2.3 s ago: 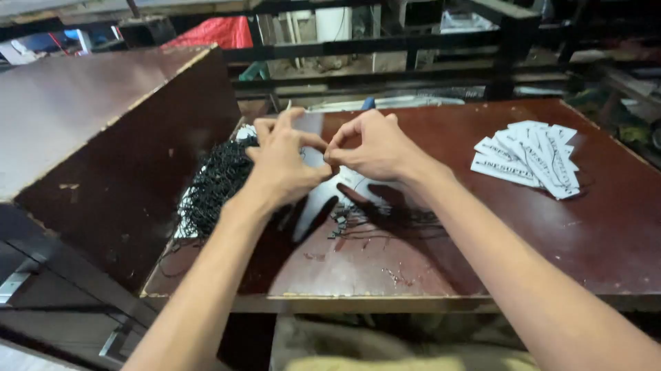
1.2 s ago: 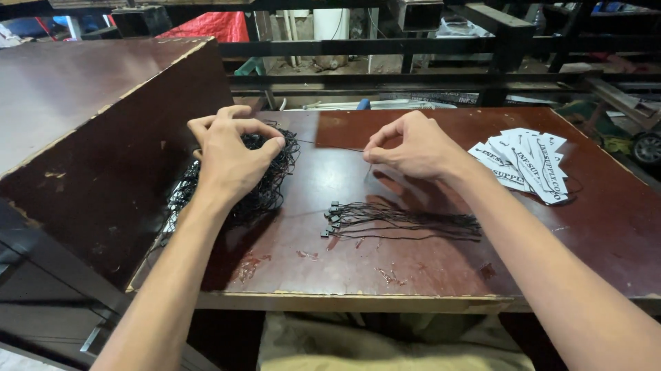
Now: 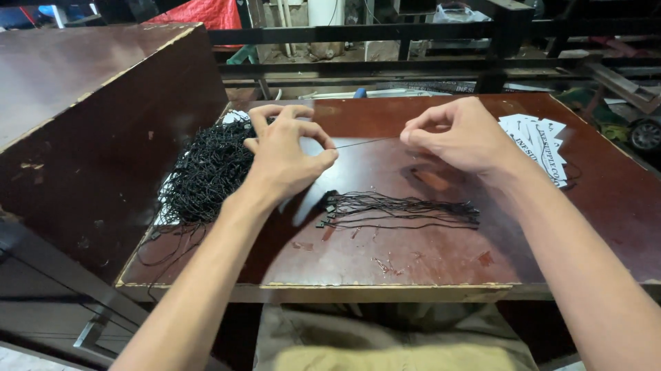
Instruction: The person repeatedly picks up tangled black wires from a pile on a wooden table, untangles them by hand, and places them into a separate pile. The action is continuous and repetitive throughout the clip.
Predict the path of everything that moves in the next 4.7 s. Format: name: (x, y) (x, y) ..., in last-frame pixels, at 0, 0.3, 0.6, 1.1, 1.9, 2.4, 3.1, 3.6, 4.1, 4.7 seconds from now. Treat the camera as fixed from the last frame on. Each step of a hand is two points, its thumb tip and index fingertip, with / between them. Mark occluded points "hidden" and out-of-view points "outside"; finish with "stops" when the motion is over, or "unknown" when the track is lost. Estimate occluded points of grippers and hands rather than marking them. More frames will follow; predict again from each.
black cord with plastic clasp: (364, 142) (367, 151) (374, 157) (387, 172) (404, 191) (404, 193) (399, 198) (402, 198) hidden hidden
left hand: (332, 158)/(329, 158) (314, 159)/(314, 161) (315, 159)/(313, 166) (320, 177)/(318, 187) (334, 191)/(335, 200) (330, 195)/(333, 206) (327, 196)/(328, 207) (335, 187)/(326, 197) (284, 172)/(274, 175) (263, 160)/(257, 158)
right hand: (399, 144)/(398, 141) (421, 152)/(420, 148) (438, 163)/(438, 170) (458, 175)/(456, 176) (474, 189)/(474, 194) (470, 189)/(467, 193) (464, 193)/(464, 206) (471, 197)/(464, 206) (414, 178)/(413, 178) (321, 159)/(321, 159)

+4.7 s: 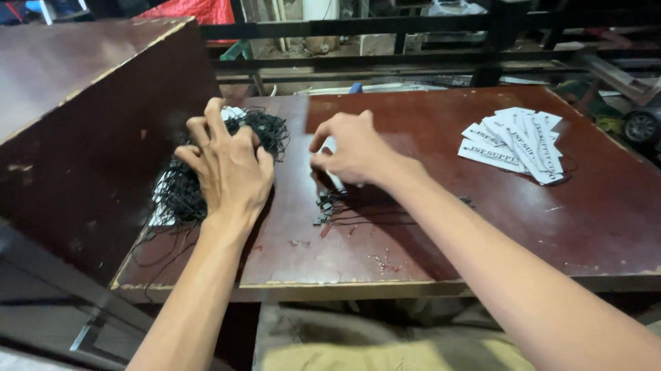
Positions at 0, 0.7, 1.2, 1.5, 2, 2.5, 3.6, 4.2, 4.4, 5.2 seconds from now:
black cord with plastic clasp: hidden hidden (283, 162) (285, 161) (291, 157) (326, 146) (328, 149) (343, 143) (345, 143) (289, 157)
tangled pile of black cords: (217, 167) (217, 167) (217, 167) (217, 167) (217, 167) (232, 161) (228, 160) (230, 163) (231, 159) (223, 167)
left hand: (258, 158)/(252, 156) (259, 147)/(258, 146) (270, 159)/(267, 154) (253, 172)/(250, 160) (265, 166)/(260, 154) (261, 168)/(247, 136) (226, 192)/(233, 177) (275, 156)/(265, 149) (253, 154)/(244, 154) (277, 161)/(276, 147)
right hand: (317, 156)/(316, 156) (286, 159)/(293, 162) (288, 160)/(298, 167) (296, 148)/(298, 154) (300, 151)/(309, 160) (362, 140)/(359, 147) (366, 143)/(364, 154) (392, 137)/(391, 157) (398, 136)/(396, 154) (300, 156)/(291, 158)

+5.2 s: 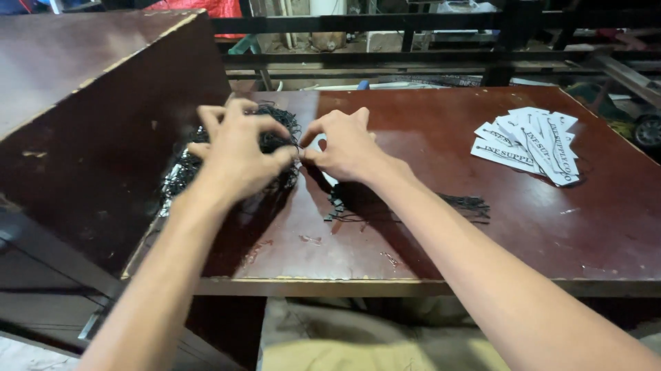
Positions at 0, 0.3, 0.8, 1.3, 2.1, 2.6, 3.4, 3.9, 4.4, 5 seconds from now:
black cord with plastic clasp: (299, 153) (300, 154) (301, 141) (298, 130) (311, 117) (318, 135) (325, 131) (335, 127) (333, 128) (339, 126)
left hand: (287, 157)/(287, 142) (264, 170)/(260, 151) (242, 156)/(239, 151) (268, 151)/(263, 148) (271, 157)/(266, 144) (230, 151)/(227, 147) (261, 145)/(261, 145) (234, 157)/(232, 159) (277, 153)/(280, 153) (225, 158)/(224, 162)
right hand: (310, 152)/(300, 154) (309, 154)/(309, 154) (308, 140)/(310, 150) (307, 126)/(304, 131) (323, 116)/(319, 120) (325, 135)/(326, 137) (331, 132)/(333, 135) (347, 121)/(345, 126) (346, 121)/(341, 119) (359, 118)/(354, 122)

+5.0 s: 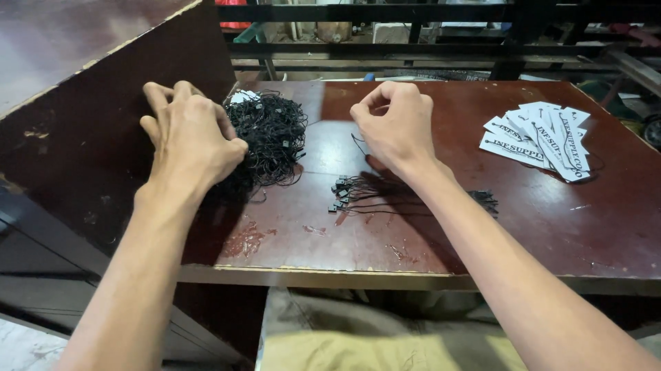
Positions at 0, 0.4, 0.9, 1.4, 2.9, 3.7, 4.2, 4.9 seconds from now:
black cord with plastic clasp: (346, 115) (326, 146) (284, 147) (288, 146) (312, 132) (316, 116) (357, 102) (383, 128)
tangled pile of black cords: (243, 145) (239, 144) (231, 145) (235, 145) (222, 155) (234, 143) (238, 143) (240, 143)
left hand: (230, 146)/(229, 150) (269, 141)/(278, 138) (271, 161)/(276, 142) (269, 159)/(274, 155) (305, 141)/(306, 137) (279, 150)/(279, 147) (269, 134)/(267, 136) (247, 139)/(257, 129)
right hand: (367, 109)/(361, 112) (327, 131)/(325, 124) (287, 145)/(286, 150) (294, 149)/(286, 138) (308, 129)/(313, 132) (324, 105)/(326, 107) (389, 83)/(387, 88) (414, 101)/(409, 108)

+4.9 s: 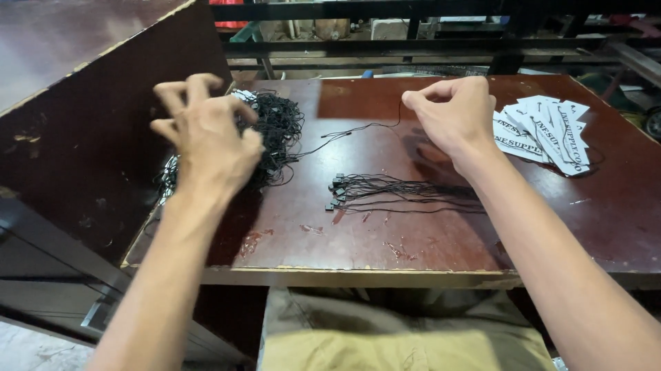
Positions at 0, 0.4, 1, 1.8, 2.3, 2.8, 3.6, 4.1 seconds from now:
black cord with plastic clasp: (380, 125) (370, 121) (340, 140) (325, 127) (340, 142) (342, 136) (347, 147) (358, 150)
tangled pile of black cords: (236, 143) (221, 153) stops
left hand: (243, 139)/(253, 128) (272, 148)/(275, 154) (334, 135)/(332, 137) (299, 139)/(301, 134) (330, 149)/(337, 141) (330, 138)/(335, 134) (337, 146)/(342, 144) (337, 148)/(340, 147)
right hand: (411, 97)/(406, 105) (402, 73)/(402, 81) (336, 129)/(339, 128) (346, 130)/(345, 131) (332, 127)/(331, 127) (342, 131)/(344, 131) (341, 144)/(346, 149) (361, 155)/(364, 160)

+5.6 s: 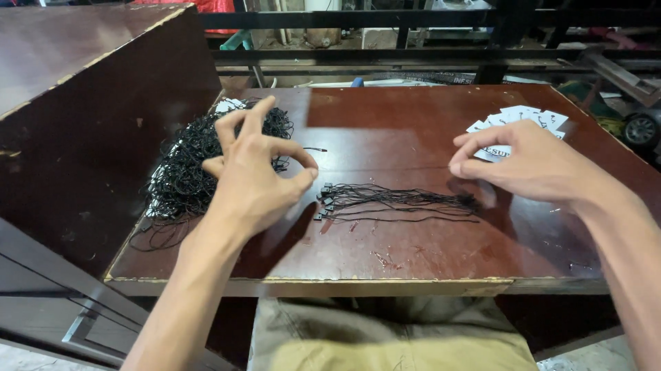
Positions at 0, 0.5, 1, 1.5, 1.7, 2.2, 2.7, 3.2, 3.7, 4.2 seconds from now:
black cord with plastic clasp: (384, 168) (399, 191) (397, 194) hidden hidden hidden hidden hidden hidden hidden
black cord with plastic clasp: (311, 148) (311, 148) (311, 148) (311, 148) (311, 148) (328, 137) (359, 150) (292, 163) (292, 161) (333, 138)
left hand: (312, 180)/(313, 177) (321, 201)/(329, 199) (306, 186)/(308, 183) (241, 190)/(248, 165) (240, 187)/(248, 163) (253, 188)/(258, 153) (231, 191)/(225, 136) (272, 160)/(272, 162) (253, 140)/(254, 140) (225, 153)/(227, 147)
right hand: (454, 171)/(453, 185) (468, 192)/(474, 210) (463, 190)/(495, 225) (347, 149)/(354, 169) (315, 146)/(315, 132) (380, 117)/(378, 132) (418, 135)/(422, 145) (300, 162)/(300, 162) (292, 162)/(301, 156) (351, 133)/(356, 141)

